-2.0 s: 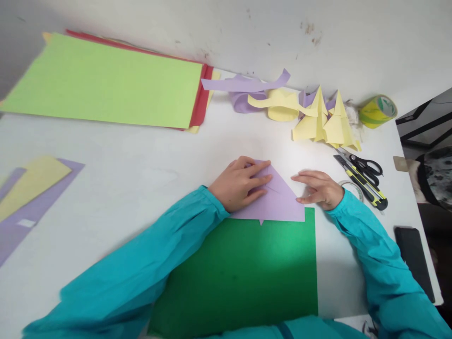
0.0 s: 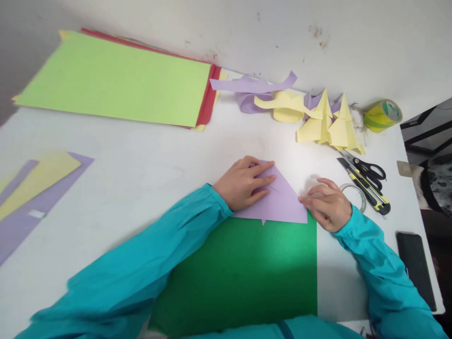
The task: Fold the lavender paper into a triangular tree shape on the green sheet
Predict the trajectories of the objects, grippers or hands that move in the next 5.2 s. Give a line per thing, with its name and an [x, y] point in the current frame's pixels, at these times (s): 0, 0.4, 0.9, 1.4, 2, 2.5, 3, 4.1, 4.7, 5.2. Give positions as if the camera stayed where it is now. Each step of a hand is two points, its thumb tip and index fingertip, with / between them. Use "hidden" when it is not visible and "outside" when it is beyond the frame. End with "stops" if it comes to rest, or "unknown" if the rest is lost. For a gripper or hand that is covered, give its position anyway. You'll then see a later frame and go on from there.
left hand: [269, 189]/[275, 179] [269, 190]/[275, 178] [269, 190]/[276, 179] [269, 192]/[275, 182] [265, 197]/[273, 190] stops
right hand: [312, 207]/[299, 205] [314, 218]/[306, 222] [288, 186]/[279, 174] [278, 183]/[271, 176] [274, 184]/[272, 177] [276, 188]/[279, 166] [300, 203]/[298, 170] [282, 206]/[283, 182] [300, 217]/[301, 206] [306, 222]/[305, 212]

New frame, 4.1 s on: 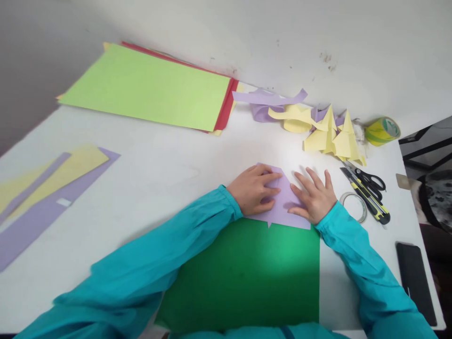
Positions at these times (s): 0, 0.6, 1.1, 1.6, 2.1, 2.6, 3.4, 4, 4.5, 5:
folded lavender paper: [278, 203] [279, 203] [279, 204] [273, 201] [269, 200] [268, 202] [268, 205] [269, 205] [274, 210] [274, 210]
left hand: [275, 200]/[279, 193] [274, 199]/[279, 194] [275, 200]/[279, 193] [269, 185]/[273, 187] [261, 176]/[256, 168] [260, 172]/[262, 168] [264, 183]/[262, 163] [260, 184]/[260, 172] [264, 197]/[279, 186] [266, 199]/[278, 189]
right hand: [287, 210]/[289, 187] [304, 221]/[305, 211] [310, 226]/[309, 216] [280, 192]/[278, 185] [279, 193]/[277, 187] [278, 193]/[274, 188] [277, 195]/[268, 190] [277, 196]/[267, 190] [275, 197]/[272, 186] [275, 196]/[274, 184]

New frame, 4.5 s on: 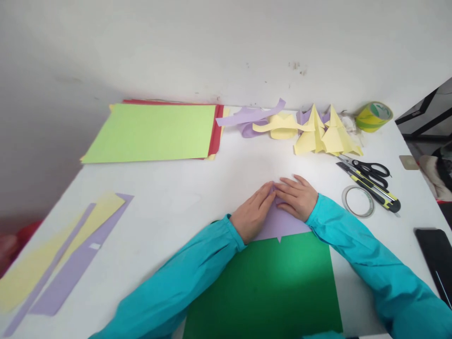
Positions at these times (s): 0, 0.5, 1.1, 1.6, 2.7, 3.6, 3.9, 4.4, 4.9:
left hand: [264, 207]/[277, 193] [266, 209]/[277, 196] [260, 203]/[270, 190] [249, 189]/[250, 177] [257, 195]/[266, 187] [242, 201]/[253, 193] [240, 209]/[248, 206] [236, 220]/[243, 211] [235, 217]/[243, 211]
right hand: [276, 205]/[272, 195] [275, 204]/[272, 192] [277, 205]/[273, 192] [277, 206]/[274, 193] [271, 204]/[266, 187] stops

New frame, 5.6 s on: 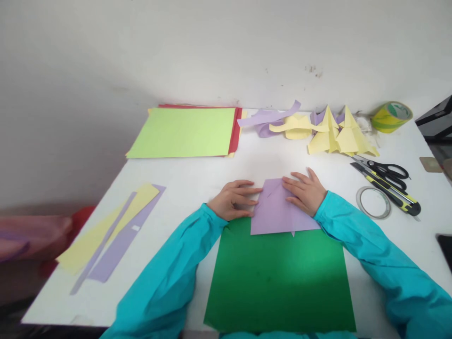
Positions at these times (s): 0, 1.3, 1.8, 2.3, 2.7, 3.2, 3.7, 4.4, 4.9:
folded lavender paper: [283, 209] [284, 210] [284, 210] [284, 210] [283, 211] [281, 215] [288, 220] [289, 217] [290, 211]
left hand: [253, 214]/[258, 206] [270, 195]/[269, 181] [270, 189]/[269, 181] [274, 189]/[274, 181] [270, 189]/[266, 178] [272, 192]/[266, 184] [278, 201]/[285, 194] [275, 208]/[291, 194] [275, 201]/[291, 190]
right hand: [286, 197]/[280, 185] [289, 195]/[284, 187] [289, 194]/[285, 190] [289, 195]/[285, 190] [284, 209]/[283, 191] [283, 216]/[279, 196] [283, 215]/[280, 198] [291, 195]/[282, 193] [294, 192]/[287, 185]

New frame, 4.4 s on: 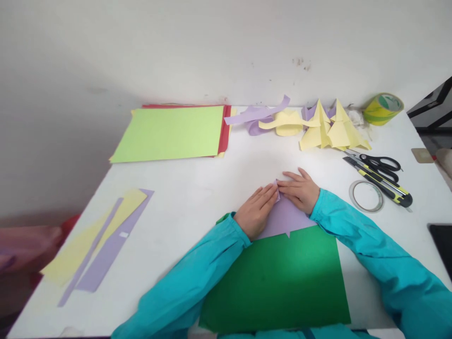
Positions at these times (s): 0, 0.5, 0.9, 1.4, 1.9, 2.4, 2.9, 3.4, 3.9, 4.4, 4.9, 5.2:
left hand: [268, 207]/[283, 192] [268, 199]/[283, 187] [270, 201]/[284, 192] [271, 203]/[284, 194] [273, 205]/[283, 194] [281, 217]/[284, 192] [279, 216]/[283, 192] [280, 216]/[284, 192] [280, 216]/[283, 193] [276, 212]/[283, 193] [279, 212]/[284, 196] [275, 209]/[283, 194]
right hand: [284, 193]/[275, 191] [287, 190]/[280, 183] [286, 189]/[278, 177] [287, 190]/[278, 178] [287, 189]/[278, 178] [285, 189]/[278, 178] [282, 187]/[277, 177] [283, 184]/[278, 175] [283, 183]/[279, 174] [284, 185]/[278, 175] stops

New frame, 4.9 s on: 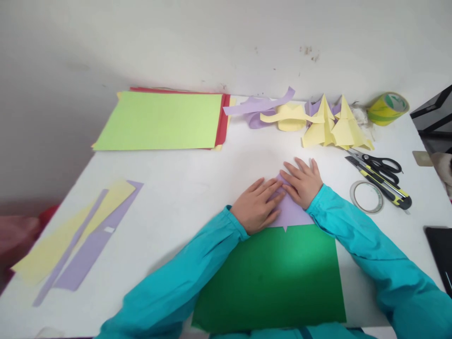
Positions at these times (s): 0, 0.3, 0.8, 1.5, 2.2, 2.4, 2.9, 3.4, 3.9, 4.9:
left hand: [279, 210]/[285, 194] [274, 208]/[283, 192] [275, 211]/[284, 193] [275, 212]/[283, 193] [264, 203]/[274, 186] [258, 179]/[267, 175] [270, 182]/[278, 179] [265, 184]/[278, 182] [264, 188]/[276, 184] [258, 192]/[270, 191]

